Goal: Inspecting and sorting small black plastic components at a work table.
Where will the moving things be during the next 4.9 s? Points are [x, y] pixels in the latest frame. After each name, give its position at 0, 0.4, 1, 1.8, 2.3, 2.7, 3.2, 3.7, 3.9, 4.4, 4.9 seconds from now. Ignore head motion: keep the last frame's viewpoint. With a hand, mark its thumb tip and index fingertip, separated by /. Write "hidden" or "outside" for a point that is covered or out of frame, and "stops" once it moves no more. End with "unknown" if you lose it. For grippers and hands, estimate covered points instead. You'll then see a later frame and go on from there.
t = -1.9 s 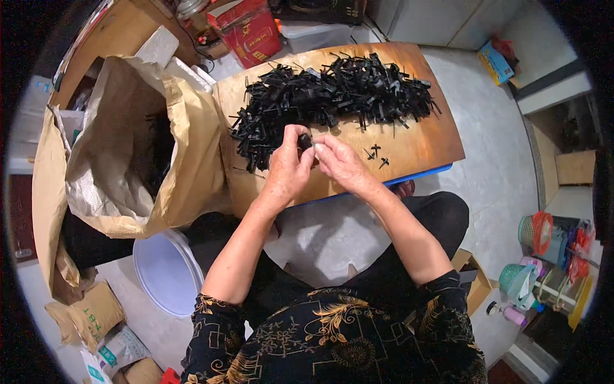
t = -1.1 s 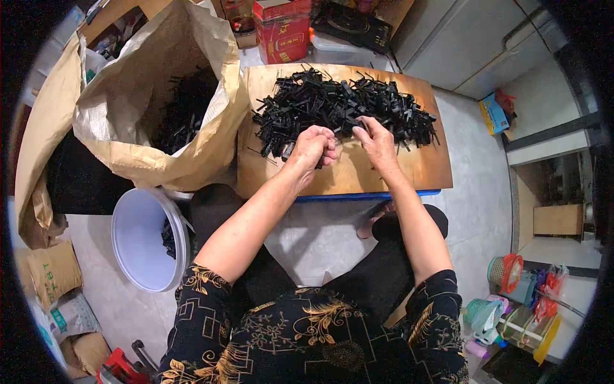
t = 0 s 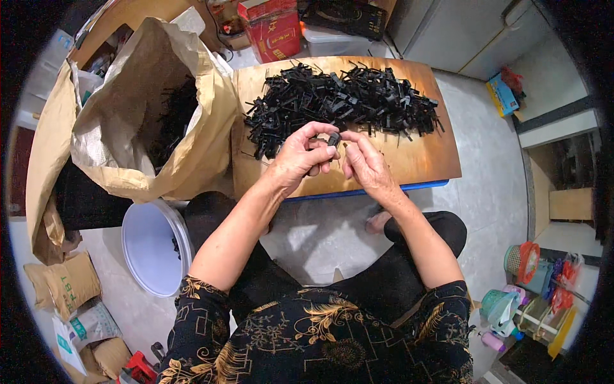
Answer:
small metal blade: hidden hidden [325, 138] [352, 136] [336, 138] [328, 146] [330, 127] [335, 135] [337, 139] [349, 149] [347, 148]
black plastic part: [333, 140] [329, 138] [318, 138] [336, 151] [324, 145] [318, 146] [302, 123] [294, 153] [300, 163] [319, 165] [323, 162]
black plastic part: hidden hidden hidden hidden hidden hidden [327, 144] [330, 142] [330, 130] [336, 150] [336, 153]
left hand: [336, 150]/[336, 134] [332, 149]/[334, 134] [318, 142]/[322, 126] [338, 152]/[341, 135] [334, 159]/[332, 140] [327, 158]/[323, 143] [312, 127]/[307, 121] [301, 118]/[304, 133] [313, 139]/[315, 132] [342, 167]/[338, 146] [341, 169]/[339, 147]
right hand: [349, 147]/[341, 136] [336, 140]/[329, 133] [324, 137]/[317, 132] [345, 145]/[343, 145] [335, 148]/[333, 158] [328, 151]/[324, 158] [333, 131]/[330, 135] [338, 160]/[336, 154] [342, 148]/[338, 144] [346, 159]/[340, 162] [338, 159]/[340, 160]

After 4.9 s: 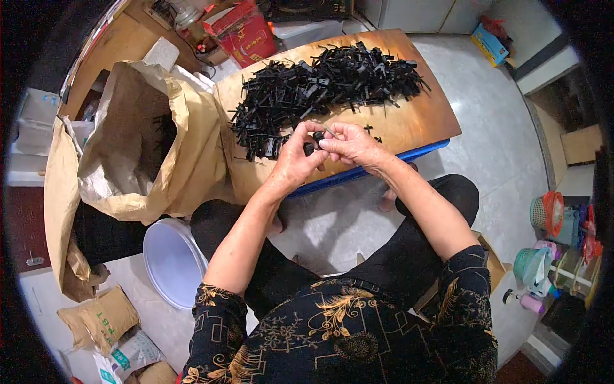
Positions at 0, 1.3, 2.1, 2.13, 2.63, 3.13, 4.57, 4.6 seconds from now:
small metal blade: [328, 130] [307, 122] [330, 120] [330, 120] [321, 122] hidden [300, 134] [300, 134]
black plastic part: [308, 149] hidden [300, 162] [300, 162] hidden hidden hidden hidden
black plastic part: [319, 137] [297, 125] [315, 140] [315, 140] [312, 135] [304, 126] [160, 251] [161, 251]
left hand: [327, 151]/[321, 131] [308, 131]/[299, 117] [315, 136]/[326, 120] [315, 136]/[327, 121] [316, 143]/[320, 126] [305, 133]/[306, 120] [163, 250]/[161, 245] [164, 251]/[161, 247]
right hand: [321, 142]/[325, 143] [309, 125]/[306, 125] [323, 130]/[319, 131] [323, 131]/[319, 132] [315, 130]/[315, 134] [312, 130]/[303, 128] [302, 144]/[311, 137] [303, 143]/[311, 137]

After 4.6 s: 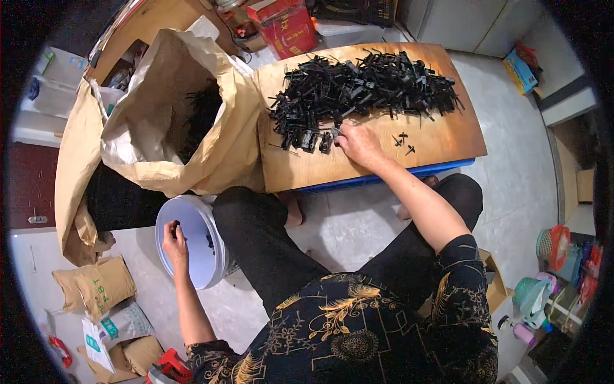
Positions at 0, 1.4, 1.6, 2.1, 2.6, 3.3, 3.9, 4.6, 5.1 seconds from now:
small metal blade: [335, 132] [358, 116] [353, 118] [343, 115] [341, 121] [355, 104] [361, 107] [349, 111] [340, 114]
black plastic part: [325, 142] [331, 119] [327, 119] [334, 128] [333, 133] [324, 117] [342, 136] [338, 120] [337, 121]
left hand: [179, 228]/[177, 223] [344, 126]/[341, 104] [342, 121]/[338, 103] [346, 126]/[343, 114] [345, 133]/[340, 121] [326, 105]/[329, 92] [349, 127]/[358, 113] [340, 121]/[343, 106] [338, 121]/[340, 104]
right hand: [337, 140]/[346, 136] [359, 117]/[355, 133] [358, 115]/[351, 128] [348, 120]/[345, 128] [344, 124]/[343, 131] [348, 110]/[344, 115] [350, 118]/[346, 119] [349, 115]/[340, 113] [344, 113]/[336, 111]

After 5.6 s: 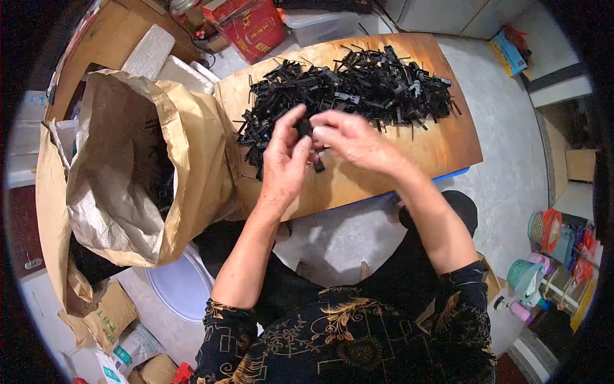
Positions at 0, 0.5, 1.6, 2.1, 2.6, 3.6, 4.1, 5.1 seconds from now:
small metal blade: [344, 109] [363, 82] [339, 132] [331, 134] [322, 143] [313, 140] [338, 131] [327, 139]
black plastic part: [304, 128] [302, 156] hidden hidden hidden hidden [294, 172] hidden
black plastic part: hidden hidden [323, 143] [307, 138] [310, 143] [306, 144] [301, 144] [316, 143]
left hand: [307, 140]/[301, 112] [299, 133]/[302, 135] [328, 153]/[317, 114] [323, 148]/[310, 120] [326, 151]/[317, 132] [318, 149]/[308, 136] [302, 140]/[301, 118] [318, 157]/[316, 131]
right hand: [316, 130]/[311, 122] [359, 90]/[367, 93] [332, 141]/[332, 136] [335, 133]/[329, 141] [328, 145]/[326, 149] [319, 145]/[317, 147] [330, 143]/[324, 147] [331, 141]/[318, 142]

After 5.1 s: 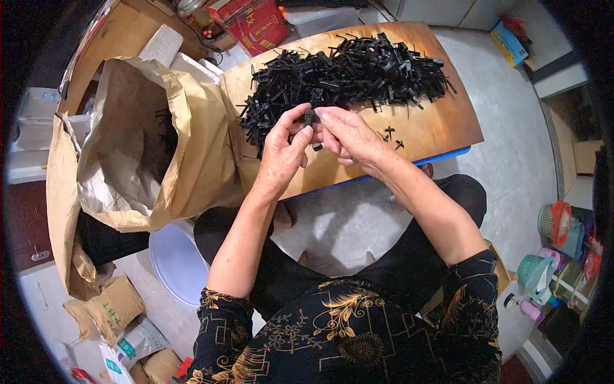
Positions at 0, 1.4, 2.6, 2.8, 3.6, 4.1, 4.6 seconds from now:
black plastic part: [309, 118] [201, 229] hidden hidden hidden hidden hidden
black plastic part: hidden hidden [329, 142] [324, 142] [314, 117] stops
left hand: [311, 130]/[309, 107] [199, 232]/[191, 215] [314, 125]/[330, 125] [318, 135]/[323, 127] [320, 128]/[316, 111] [322, 127]/[321, 108] [316, 126]/[310, 103]
right hand: [323, 114]/[312, 118] [333, 94]/[344, 83] [350, 140]/[332, 123] [343, 139]/[327, 120] [324, 116]/[315, 113] [320, 118]/[313, 112] [319, 118]/[313, 115]

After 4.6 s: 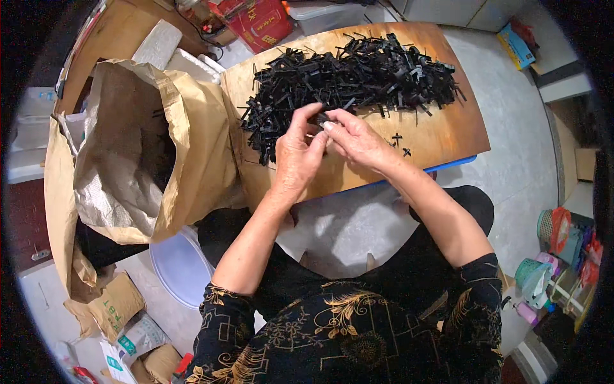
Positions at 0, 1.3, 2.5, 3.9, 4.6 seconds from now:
small metal blade: hidden [337, 130] [318, 124] [347, 99] hidden
black plastic part: [319, 119] [327, 140] [310, 127] hidden hidden
left hand: [323, 132]/[317, 108] [338, 151]/[335, 127] [324, 136]/[312, 119] [342, 140]/[328, 111] [341, 143]/[333, 125]
right hand: [326, 125]/[320, 120] [336, 137]/[336, 149] [323, 128]/[324, 135] [341, 108]/[338, 105] [346, 127]/[334, 124]

